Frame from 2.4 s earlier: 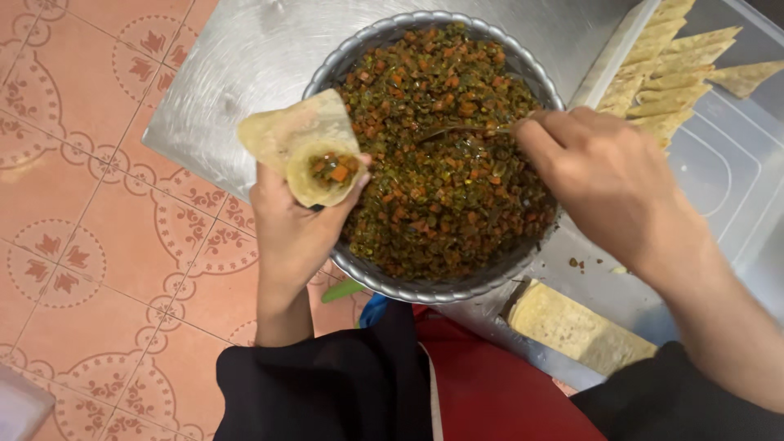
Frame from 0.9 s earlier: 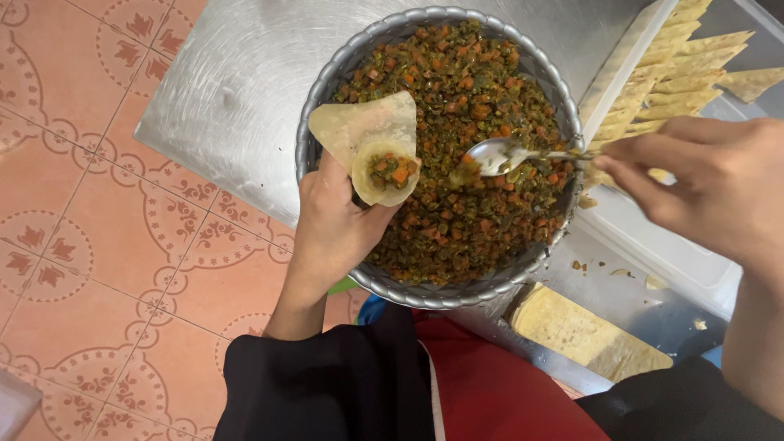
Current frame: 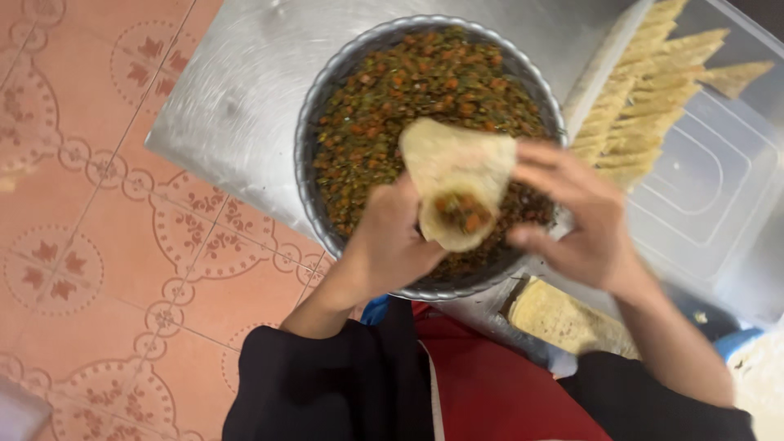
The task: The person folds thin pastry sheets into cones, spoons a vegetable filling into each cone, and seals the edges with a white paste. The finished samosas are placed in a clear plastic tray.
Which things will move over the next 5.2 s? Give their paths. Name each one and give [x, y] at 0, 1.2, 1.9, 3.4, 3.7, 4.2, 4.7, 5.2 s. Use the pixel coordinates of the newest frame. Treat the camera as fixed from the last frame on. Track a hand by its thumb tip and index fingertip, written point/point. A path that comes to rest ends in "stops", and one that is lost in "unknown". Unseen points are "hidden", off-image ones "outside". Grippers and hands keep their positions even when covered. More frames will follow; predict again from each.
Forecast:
samosa pastry wrapper: [458, 181] [502, 175] [501, 173] [496, 220] [550, 236] [645, 286] [669, 298] [660, 290]
left hand: [480, 226]/[466, 170] [498, 232]/[508, 203] [497, 231]/[509, 207] [486, 260]/[494, 247] [548, 290]/[522, 256] [607, 276]/[618, 261] [658, 312]/[672, 276] [657, 313]/[670, 282]
right hand: [507, 227]/[513, 175] [513, 210]/[518, 171] [514, 214]/[543, 156] [530, 217]/[555, 157] [547, 263]/[601, 203] [613, 303]/[691, 296] [654, 311]/[724, 306] [748, 353]/[767, 349]

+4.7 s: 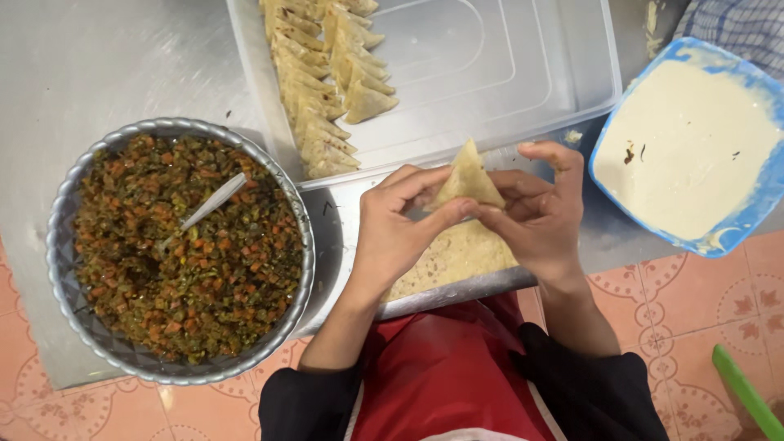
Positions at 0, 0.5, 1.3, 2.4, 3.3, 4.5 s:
samosa pastry wrapper: [468, 184] [453, 186] [405, 168] [402, 218] [377, 232] [419, 231]
left hand: [463, 208]/[452, 164] [463, 210]/[459, 169] [423, 187]/[413, 151] [401, 254]/[393, 156] [395, 256]/[347, 168] [424, 254]/[396, 173]
right hand: [474, 203]/[524, 146] [633, 144]/[650, 124] [659, 214]/[648, 213] [526, 192]/[441, 204] [635, 161]/[649, 159] [484, 264]/[481, 221]

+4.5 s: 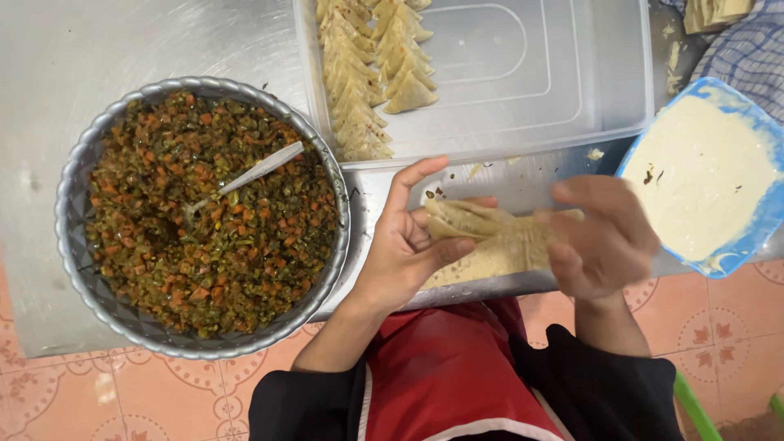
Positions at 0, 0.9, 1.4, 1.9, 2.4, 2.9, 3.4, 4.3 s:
samosa pastry wrapper: [466, 220] [469, 250] [460, 223] [472, 227] [474, 231] [469, 227] [453, 211] [459, 225]
left hand: [469, 244]/[446, 162] [458, 260]/[477, 221] [466, 234]/[452, 173] [458, 216]/[461, 190] [481, 250]/[482, 220] [466, 247]/[483, 249] [456, 234]/[475, 229] [459, 216]/[456, 188]
right hand: [537, 258]/[534, 215] [496, 254]/[491, 194] [482, 246]/[498, 206] [500, 228]/[538, 191] [514, 232]/[540, 178] [512, 240]/[498, 181] [482, 225]/[495, 191] [490, 227]/[523, 178]

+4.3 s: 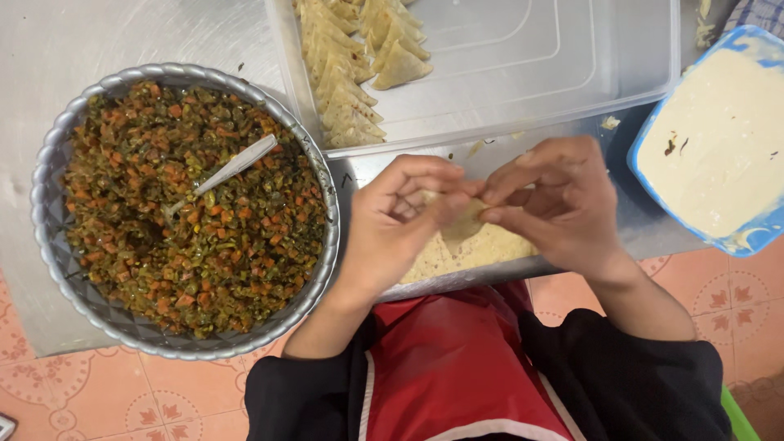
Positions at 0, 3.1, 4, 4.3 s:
samosa pastry wrapper: [480, 250] [480, 250] [499, 213] [511, 194]
left hand: [459, 204]/[455, 172] [430, 204]/[427, 191] [493, 257]/[493, 238] [527, 216]/[534, 181]
right hand: [494, 213]/[529, 158] [537, 8]/outside [509, 272]/[535, 214] [526, 218]/[585, 176]

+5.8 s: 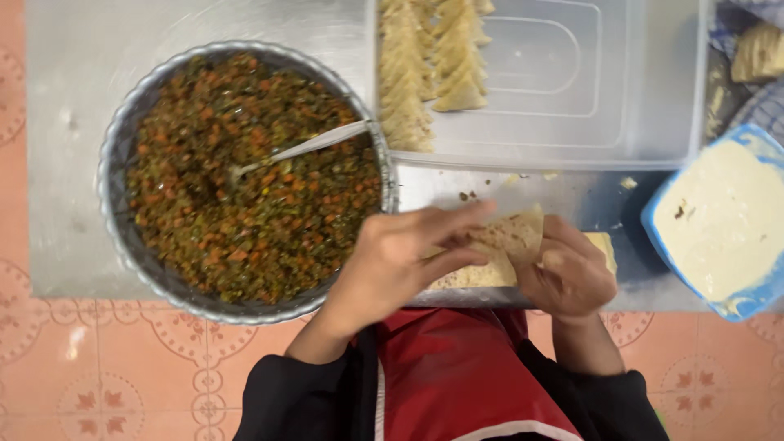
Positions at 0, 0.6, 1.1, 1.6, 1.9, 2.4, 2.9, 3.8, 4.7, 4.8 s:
metal spoon: [301, 148] [301, 148] [254, 160] [250, 170] [283, 168] [329, 161] [344, 159] [304, 102] [230, 152] [236, 145]
samosa pastry wrapper: [508, 235] [428, 352] [116, 255] [127, 245] [139, 242] [180, 223] [185, 216] [191, 220] [103, 280] [115, 271]
left hand: [470, 255]/[483, 202] [417, 386]/[450, 334] [198, 233]/[173, 217] [202, 220]/[176, 210] [209, 219]/[185, 209] [237, 217]/[209, 199] [238, 218]/[202, 195] [254, 224]/[204, 198] [170, 251]/[132, 247] [178, 248]/[142, 241]
right hand: [509, 246]/[548, 246] [408, 262]/[383, 233] [303, 134]/[245, 133] [283, 157]/[264, 159] [330, 153]/[303, 159] [353, 159]/[345, 150] [376, 153]/[373, 146] [332, 131]/[336, 116] [277, 130]/[218, 127] [271, 130]/[212, 117]

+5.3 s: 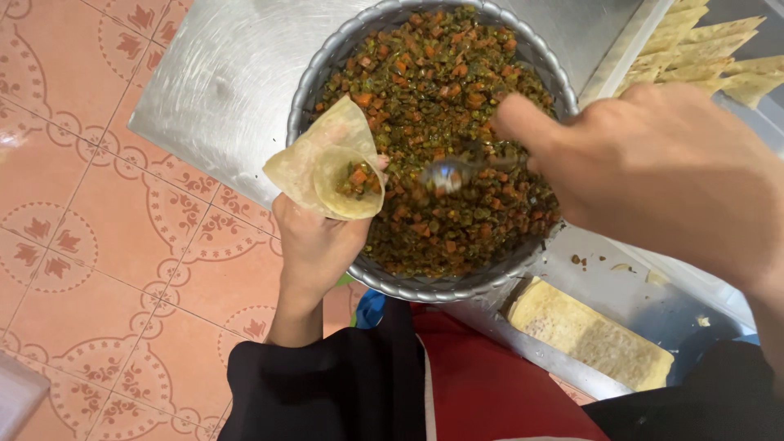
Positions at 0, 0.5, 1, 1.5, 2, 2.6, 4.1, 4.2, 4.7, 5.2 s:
metal spoon: [492, 165] [518, 183] [517, 174] [514, 159] stops
samosa pastry wrapper: [331, 163] [347, 168] [416, 152] [520, 214] [679, 295] [673, 305] [598, 332] [579, 335] [658, 342] [656, 315]
left hand: [377, 182]/[374, 159] [387, 193]/[384, 158] [473, 206]/[457, 153] [547, 257]/[562, 228] [670, 330]/[685, 315] [658, 346]/[675, 320] [612, 351]/[635, 312] [582, 353]/[617, 324] [646, 359]/[673, 330] [652, 341]/[670, 310]
right hand: [583, 157]/[543, 132] [585, 164]/[578, 124] [584, 214]/[583, 226] [549, 263]/[554, 208] [662, 333]/[664, 308] [672, 355]/[715, 318] [572, 344]/[594, 324] [577, 356]/[597, 338] [782, 426]/[773, 412] [773, 434]/[727, 417]

